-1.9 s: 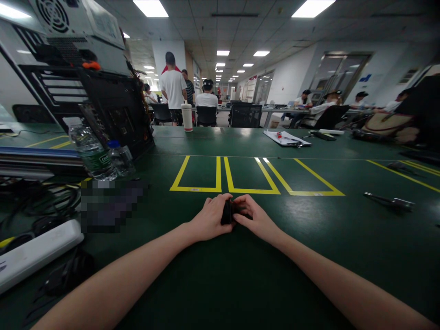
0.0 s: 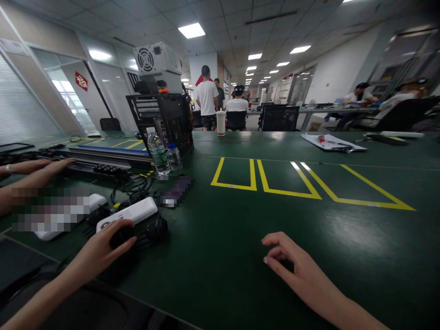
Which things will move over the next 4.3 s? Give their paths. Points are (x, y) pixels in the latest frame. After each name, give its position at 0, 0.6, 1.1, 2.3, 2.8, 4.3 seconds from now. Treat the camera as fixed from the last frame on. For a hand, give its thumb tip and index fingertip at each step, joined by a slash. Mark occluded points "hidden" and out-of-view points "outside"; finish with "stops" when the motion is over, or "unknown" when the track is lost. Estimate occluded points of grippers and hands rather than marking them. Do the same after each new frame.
black power adapter with cord: (122, 238) (127, 234) (131, 231) stops
black power adapter with cord: (156, 229) (156, 229) (164, 228) (265, 220) stops
left hand: (135, 239)/(134, 226) (141, 235)/(142, 217) (182, 232)/(186, 217) (275, 234)/(277, 210) (271, 230)/(277, 208) (270, 228)/(277, 206)
right hand: (268, 260)/(263, 247) (269, 263)/(262, 253) (267, 266)/(260, 256) (274, 216)/(271, 217) (272, 220)/(268, 213) (273, 218)/(273, 212)

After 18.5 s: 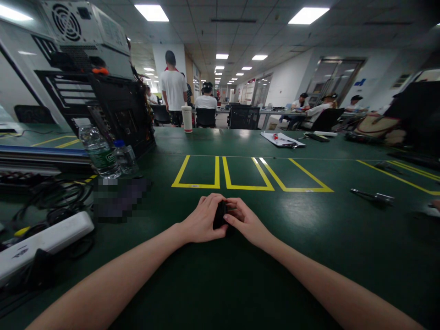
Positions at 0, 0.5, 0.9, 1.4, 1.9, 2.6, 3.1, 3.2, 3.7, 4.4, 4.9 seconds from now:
left hand: (226, 227)/(230, 202) (226, 227)/(230, 203) (226, 227)/(230, 203) (226, 227)/(230, 203) (225, 226)/(229, 203) (220, 228)/(225, 200) (217, 224)/(224, 201) stops
right hand: (227, 217)/(224, 204) (226, 216)/(225, 208) (227, 220)/(225, 209) (227, 216)/(225, 207) (226, 213)/(224, 206) (221, 212)/(220, 204) stops

